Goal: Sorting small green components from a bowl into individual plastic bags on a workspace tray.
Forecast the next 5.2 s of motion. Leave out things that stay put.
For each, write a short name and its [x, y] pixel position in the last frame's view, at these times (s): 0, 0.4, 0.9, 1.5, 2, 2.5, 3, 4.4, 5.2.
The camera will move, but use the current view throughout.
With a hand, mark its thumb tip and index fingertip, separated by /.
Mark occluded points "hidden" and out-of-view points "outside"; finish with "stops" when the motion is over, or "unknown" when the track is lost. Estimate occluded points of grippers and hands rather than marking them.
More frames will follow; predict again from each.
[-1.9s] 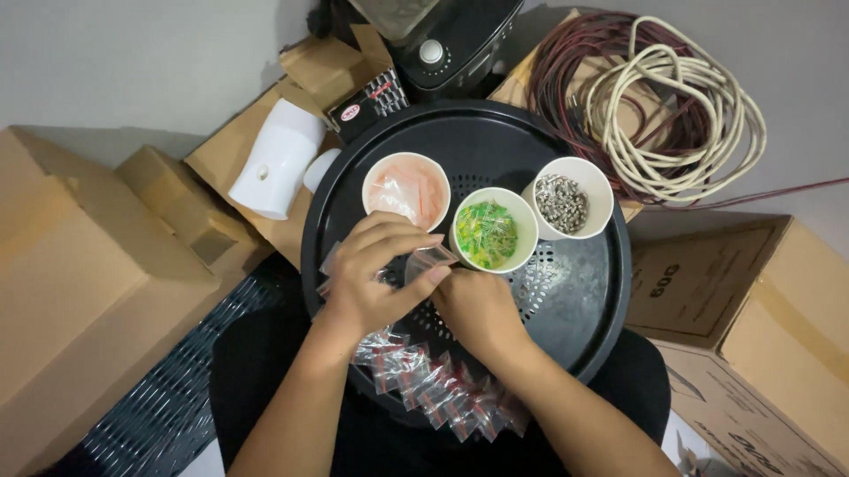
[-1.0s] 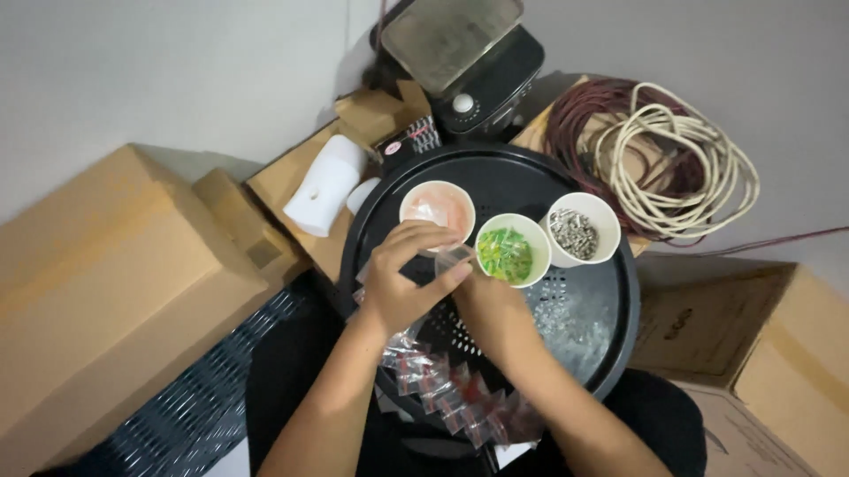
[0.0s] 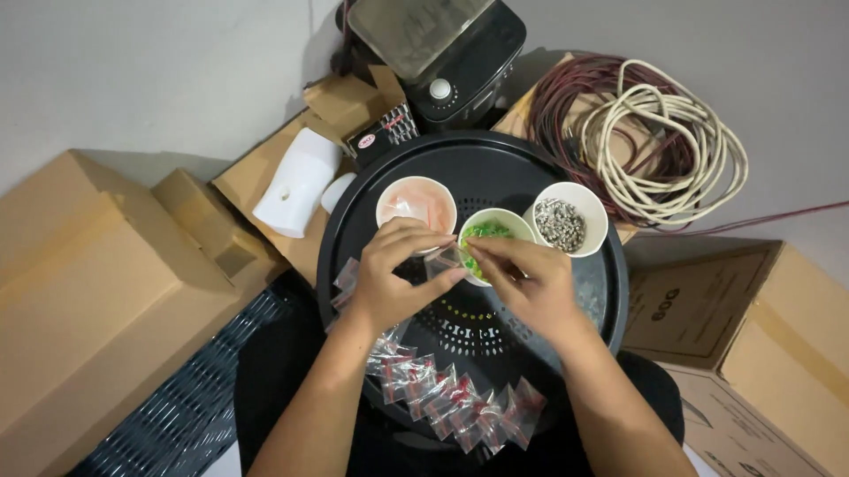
left hand: [465, 269]/[455, 239] [463, 264]/[451, 237] [451, 256]/[441, 232] [459, 259]/[451, 233] [455, 258]/[447, 232] [464, 265]/[458, 237] [462, 264]/[457, 237] [455, 254]/[446, 229] [469, 271]/[459, 243]
right hand: [469, 250]/[464, 238] [469, 251]/[459, 241] [455, 284]/[445, 277] [453, 303]/[457, 316] [474, 276]/[462, 262] [477, 252]/[472, 244] [466, 253]/[459, 242] [477, 265]/[481, 271] [476, 255]/[467, 247]

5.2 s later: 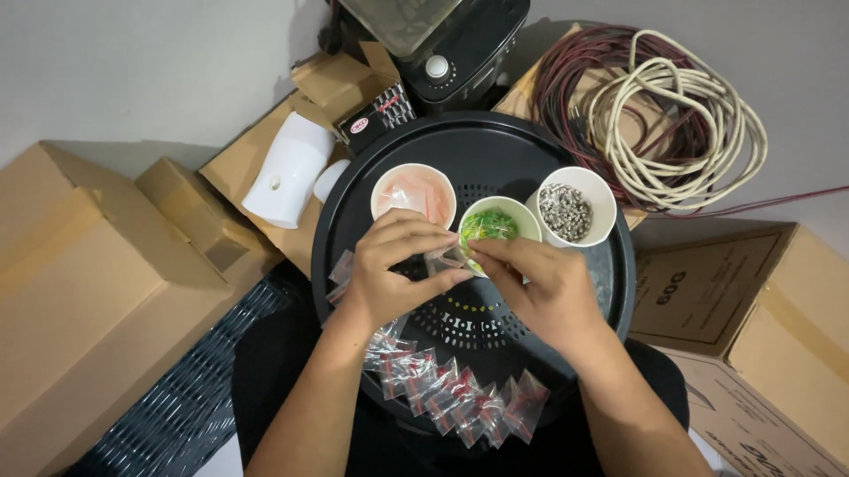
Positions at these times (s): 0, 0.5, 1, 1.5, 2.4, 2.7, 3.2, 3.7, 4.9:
left hand: [470, 268]/[459, 239] [468, 264]/[458, 236] [444, 248]/[451, 223] [454, 259]/[457, 237] [465, 271]/[460, 237] [464, 271]/[460, 239] [460, 264]/[455, 233] [462, 263]/[457, 237] [468, 270]/[461, 238]
right hand: [478, 251]/[467, 244] [480, 253]/[467, 245] [462, 310]/[466, 312] [463, 299]/[470, 307] [492, 256]/[488, 250] [479, 268]/[468, 252] [500, 255]/[493, 248] [465, 310]/[484, 322] [487, 257]/[485, 243]

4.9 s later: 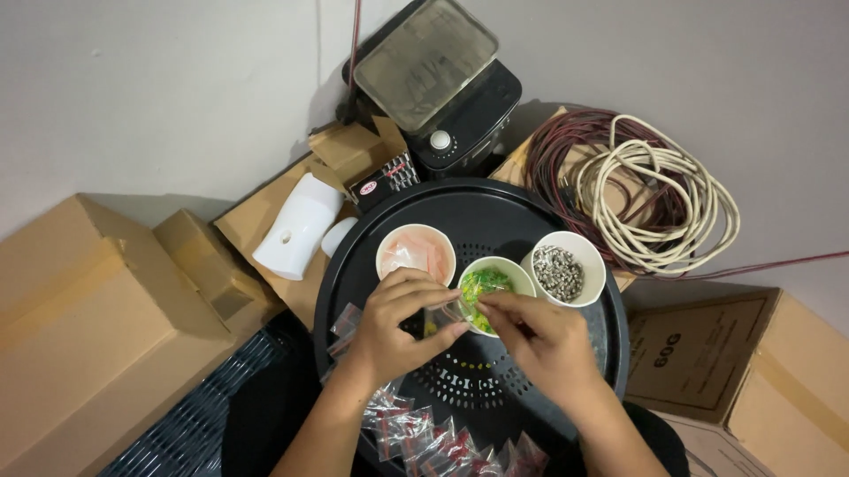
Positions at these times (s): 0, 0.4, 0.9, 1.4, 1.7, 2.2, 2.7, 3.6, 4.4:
right hand: [484, 314]/[482, 300] [478, 320]/[472, 304] [475, 359]/[466, 355] [475, 366]/[481, 377] [468, 351]/[476, 348] [492, 321]/[488, 303] [483, 325]/[474, 308] [495, 366]/[489, 377] [495, 316]/[481, 298]

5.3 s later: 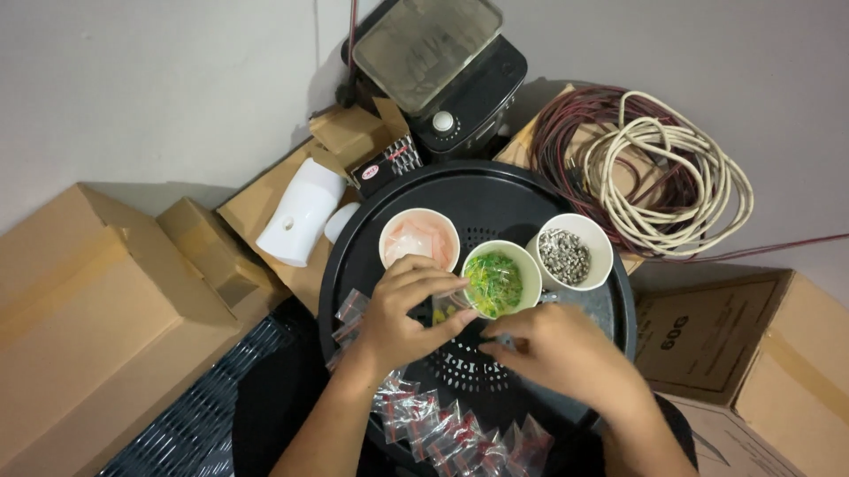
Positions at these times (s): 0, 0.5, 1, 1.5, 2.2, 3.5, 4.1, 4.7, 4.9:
right hand: [487, 353]/[484, 341] [512, 346]/[504, 357] [502, 347]/[509, 354] [496, 344]/[490, 349] [505, 303]/[504, 293] [503, 313]/[499, 297] [491, 307]/[482, 291] [498, 367]/[505, 371] [527, 352]/[516, 362]

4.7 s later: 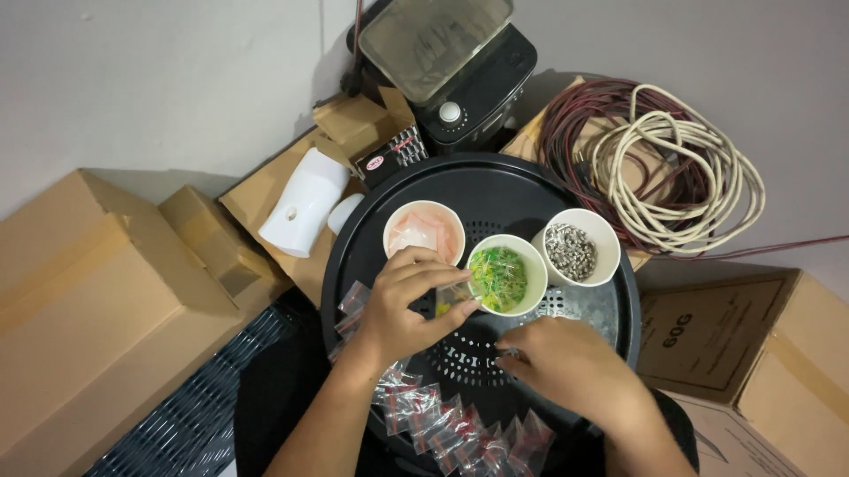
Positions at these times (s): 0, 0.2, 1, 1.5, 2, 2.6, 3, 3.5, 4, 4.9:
small clear zip bag: [452, 297] [453, 298] [456, 301] [455, 301] [469, 298] [470, 294] [447, 329] [411, 373] [405, 375] [416, 369]
left hand: [475, 302]/[468, 276] [476, 302]/[470, 277] [481, 311]/[475, 277] [481, 310]/[476, 277] [485, 310]/[479, 283] [483, 308]/[472, 282] [442, 293]/[448, 271] [439, 292]/[450, 274] [440, 292]/[453, 274] [458, 293]/[465, 281]
right hand: [501, 361]/[509, 366] [530, 347]/[519, 357] [523, 298]/[522, 286] [500, 305]/[488, 289] [495, 300]/[482, 285] [484, 300]/[476, 283] [461, 331]/[452, 327] [430, 380]/[412, 381] [427, 382]/[418, 373] [482, 284]/[483, 275]

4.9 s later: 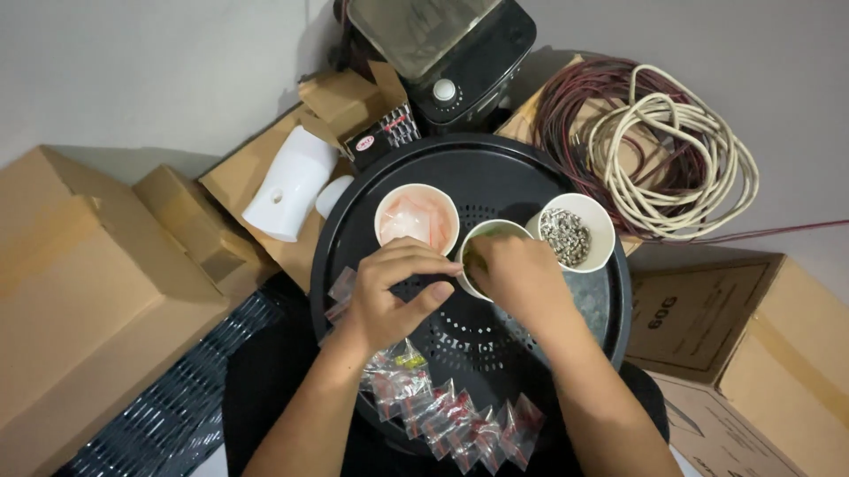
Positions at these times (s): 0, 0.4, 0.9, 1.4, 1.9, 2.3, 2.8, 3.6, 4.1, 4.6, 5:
pinch of small yellow LEDs with wire legs: hidden hidden [503, 250] [474, 270] [509, 253] [503, 245] [499, 247] [477, 270] [474, 266] [497, 253] [505, 253]
left hand: [455, 283]/[461, 270] [455, 284]/[462, 271] [461, 280]/[463, 266] [471, 273]/[473, 264] [449, 287]/[441, 289] [430, 298]/[427, 302] [428, 293]/[422, 310] [470, 282]/[468, 278] [466, 268]/[470, 266] [429, 301]/[431, 305] [419, 294]/[407, 316]
right hand: [476, 270]/[477, 261] [477, 254]/[474, 252] [498, 259]/[494, 244] [476, 287]/[471, 280] [504, 257]/[500, 247] [504, 251]/[500, 231] [506, 241]/[498, 233] [485, 266]/[476, 253] [486, 267]/[478, 256] [499, 246]/[492, 241] [503, 239]/[501, 234]

